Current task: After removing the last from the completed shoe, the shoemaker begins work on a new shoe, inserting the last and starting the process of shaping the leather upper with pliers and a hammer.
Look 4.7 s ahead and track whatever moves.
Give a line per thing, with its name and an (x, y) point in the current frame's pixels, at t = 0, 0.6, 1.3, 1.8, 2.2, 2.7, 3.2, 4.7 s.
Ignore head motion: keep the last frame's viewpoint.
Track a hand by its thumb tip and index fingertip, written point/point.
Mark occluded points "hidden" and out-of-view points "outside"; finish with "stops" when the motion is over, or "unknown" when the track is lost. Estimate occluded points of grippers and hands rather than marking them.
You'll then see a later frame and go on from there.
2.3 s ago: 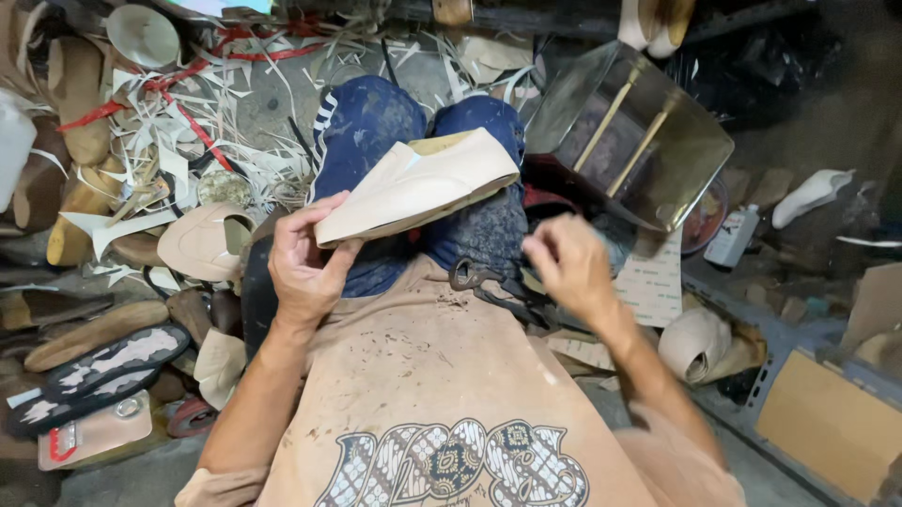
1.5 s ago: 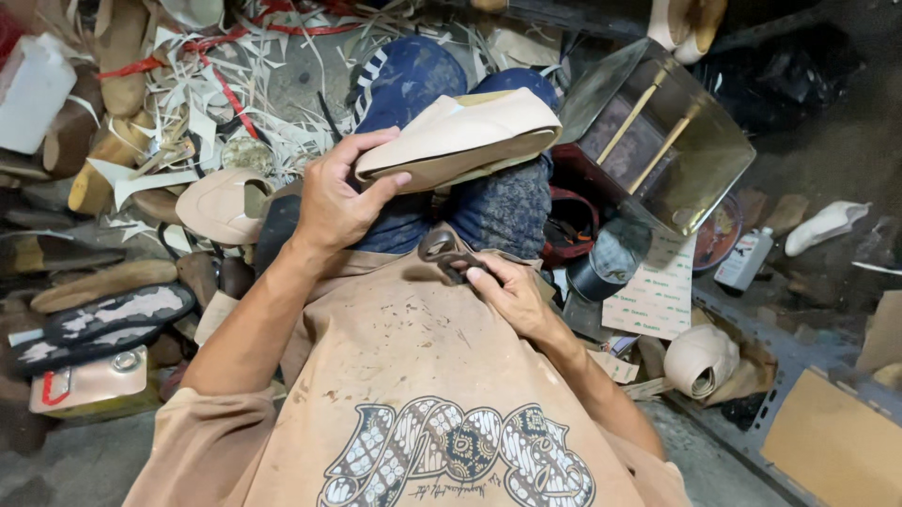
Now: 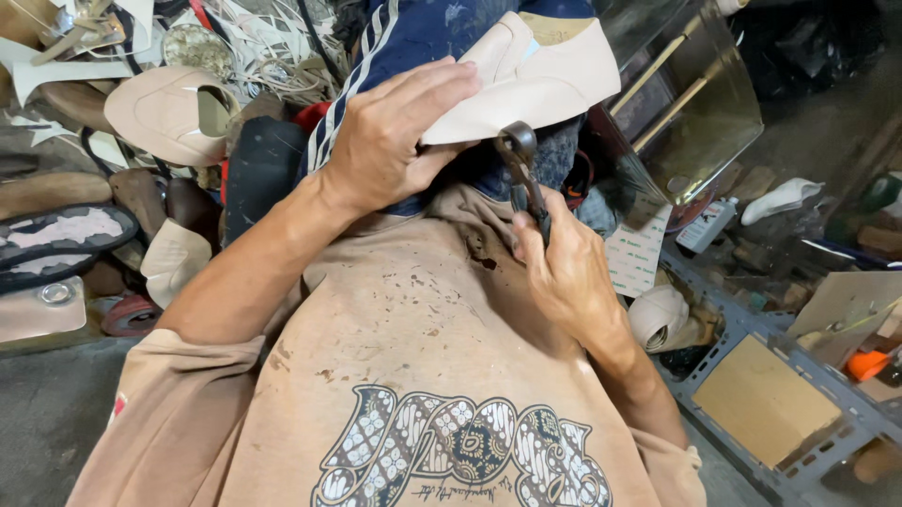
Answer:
cream leather shoe on a wooden last: (514, 82) (545, 33) (550, 46) (557, 30) (554, 41) (547, 38) (496, 26) (520, 55)
black-handled metal pincer pliers: (526, 180) (536, 112) (521, 147) (520, 133) (547, 110) (516, 108) (573, 169) (598, 132)
left hand: (480, 138)/(475, 79) (480, 65)/(491, 16) (485, 87)/(499, 37) (510, 68)/(502, 8) (496, 61)/(514, 23) (473, 75)/(507, 26) (619, 39)/(631, 19) (560, 96)/(587, 46)
right hand: (522, 221)/(524, 198) (532, 140)/(531, 125) (522, 168)/(525, 157) (520, 156)/(519, 157) (542, 149)/(574, 112) (524, 140)/(532, 88) (552, 204)/(572, 158) (588, 154)/(592, 137)

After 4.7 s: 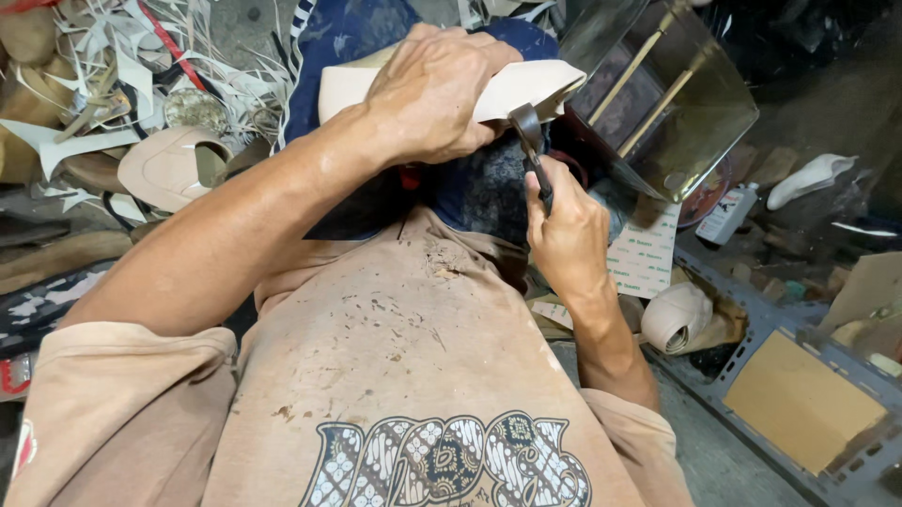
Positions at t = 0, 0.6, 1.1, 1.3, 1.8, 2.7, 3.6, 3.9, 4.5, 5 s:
cream leather shoe on a wooden last: (454, 93) (447, 131) (451, 123) (457, 100) (457, 97) (451, 98) (468, 89) (478, 88) (465, 100) (454, 111)
black-handled metal pincer pliers: (536, 158) (567, 194) (572, 185) (575, 156) (539, 182) (547, 161) (546, 137) (547, 127) (542, 130) (527, 173)
left hand: (498, 126)/(517, 76) (472, 169)/(512, 104) (479, 151)/(517, 94) (492, 143)/(521, 85) (493, 134)/(526, 80) (490, 135)/(501, 77) (521, 109)/(511, 66) (513, 104)/(528, 57) unknown
right hand: (534, 178)/(537, 161) (566, 225)/(562, 190) (566, 212)/(563, 221) (566, 181)/(560, 180) (535, 210)/(524, 199) (551, 192)/(541, 194) (553, 167)/(540, 166) (547, 156)/(538, 161) (536, 155)/(531, 145) (528, 181)/(529, 183)

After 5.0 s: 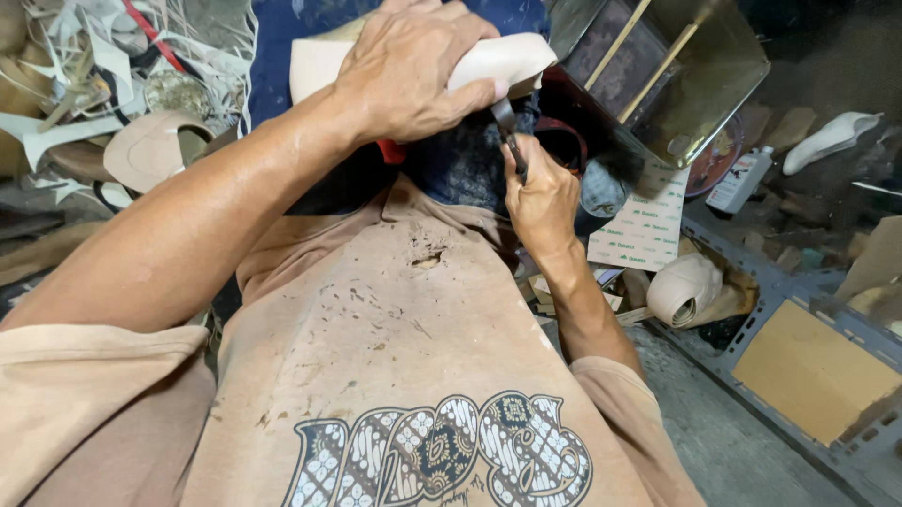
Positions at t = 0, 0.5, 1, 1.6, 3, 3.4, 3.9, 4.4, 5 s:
cream leather shoe on a wooden last: (426, 70) (424, 65) (431, 61) (437, 54) (390, 94) (389, 99) (392, 100) (400, 125) (401, 128)
black-handled metal pincer pliers: (512, 138) (508, 171) (517, 105) (501, 92) (530, 153) stops
left hand: (503, 90)/(498, 42) (496, 65)/(481, 37) (472, 77)/(487, 31) (464, 87)/(485, 37) (337, 42)/(414, 29) (333, 44)/(417, 37) (336, 47)/(422, 40) (364, 70)/(441, 54) (355, 72)/(441, 55)
right hand: (513, 147)/(515, 149) (502, 194)/(499, 146) (522, 140)/(550, 91) (509, 141)/(527, 87) (524, 156)/(502, 150) stops

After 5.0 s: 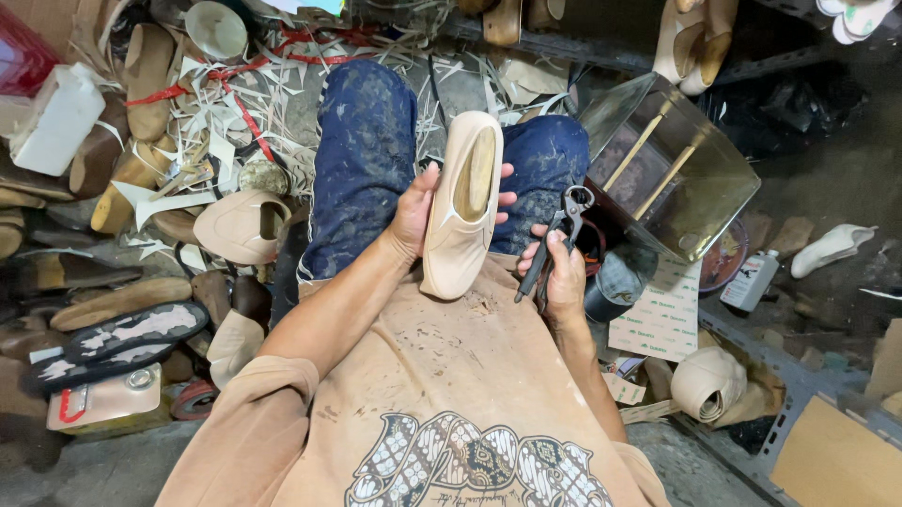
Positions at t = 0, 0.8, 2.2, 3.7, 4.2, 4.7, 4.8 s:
cream leather shoe on a wooden last: (461, 207) (459, 219) (519, 205) (454, 158) (450, 163) stops
black-handled metal pincer pliers: (558, 235) (556, 233) (558, 293) (554, 227) stops
left hand: (433, 166)/(495, 157) (441, 174)/(490, 174) (511, 239)/(535, 152) (428, 137)/(457, 108) (412, 133)/(465, 115) (419, 137)/(469, 120) (426, 140)/(473, 130)
right hand: (552, 235)/(536, 228) (551, 232)/(533, 227) (562, 333)/(537, 297) (549, 234)/(536, 220) stops

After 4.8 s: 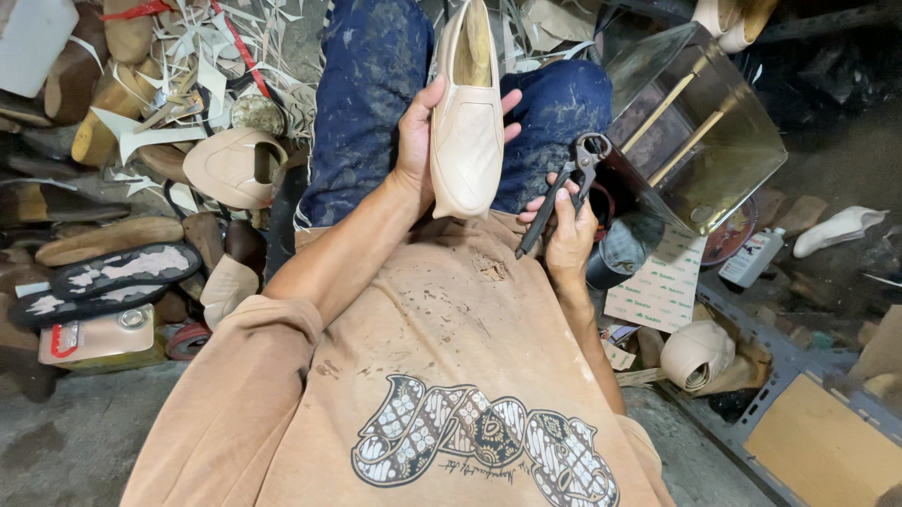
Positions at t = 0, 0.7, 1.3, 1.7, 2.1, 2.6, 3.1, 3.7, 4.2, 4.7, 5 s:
cream leather shoe on a wooden last: (467, 113) (508, 131) (546, 115) (497, 107) (505, 102) (513, 122) (512, 134) (496, 151) (491, 121) (489, 142) (484, 142)
black-handled metal pincer pliers: (569, 186) (552, 193) (605, 212) (574, 175) (571, 141) (601, 184) (568, 199) (592, 226) (584, 179) (589, 198) (580, 200)
left hand: (441, 79)/(493, 72) (498, 81)/(483, 83) (550, 149)/(559, 80) (554, 103)/(517, 85) (543, 103)/(536, 82) (558, 130)/(551, 103) (544, 147)/(560, 105) (536, 174)/(564, 134) (534, 155)/(563, 95) (524, 171)/(569, 114) (523, 167)/(568, 109)
right hand: (564, 191)/(552, 176) (544, 202)/(530, 190) (592, 225)/(570, 223) (577, 199)/(547, 183) (587, 173)/(529, 157) (616, 218)/(610, 179) (568, 228)/(532, 203) (596, 254)/(583, 227) (577, 197)/(569, 212) (613, 244)/(605, 189) (581, 232)/(575, 217)

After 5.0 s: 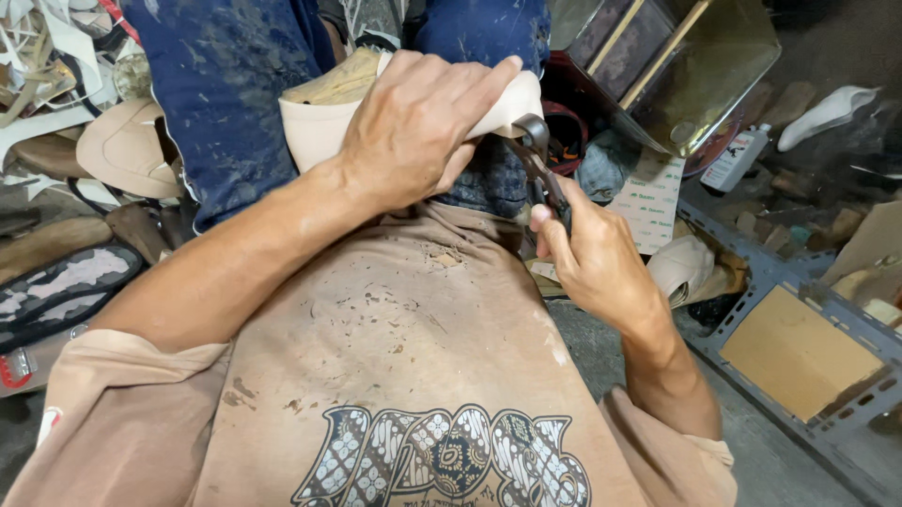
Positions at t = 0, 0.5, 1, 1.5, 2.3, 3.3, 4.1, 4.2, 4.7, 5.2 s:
cream leather shoe on a wooden last: (411, 115) (414, 82) (437, 79) (424, 75) (417, 88) (451, 63) (422, 114) (417, 115) (414, 105) (419, 118)
black-handled metal pincer pliers: (541, 172) (523, 134) (520, 130) (515, 129) (522, 163) (508, 128) (537, 154) (539, 154) (528, 138) (539, 148)
left hand: (468, 137)/(513, 63) (467, 111)/(504, 25) (463, 106)/(510, 26) (462, 107)/(510, 29) (508, 76)/(472, 62) (474, 52)/(467, 52) (472, 121)/(487, 63) (473, 126)/(488, 63) (461, 106)/(474, 53) (469, 128)/(485, 72)
right hand: (544, 214)/(537, 192) (525, 174)/(518, 159) (518, 166)/(525, 132) (513, 165)/(511, 149) (523, 189)/(516, 183) (499, 169)/(525, 121) (565, 184)/(557, 125) (565, 185)/(558, 132) (552, 173)/(549, 138) (566, 181)/(552, 138)

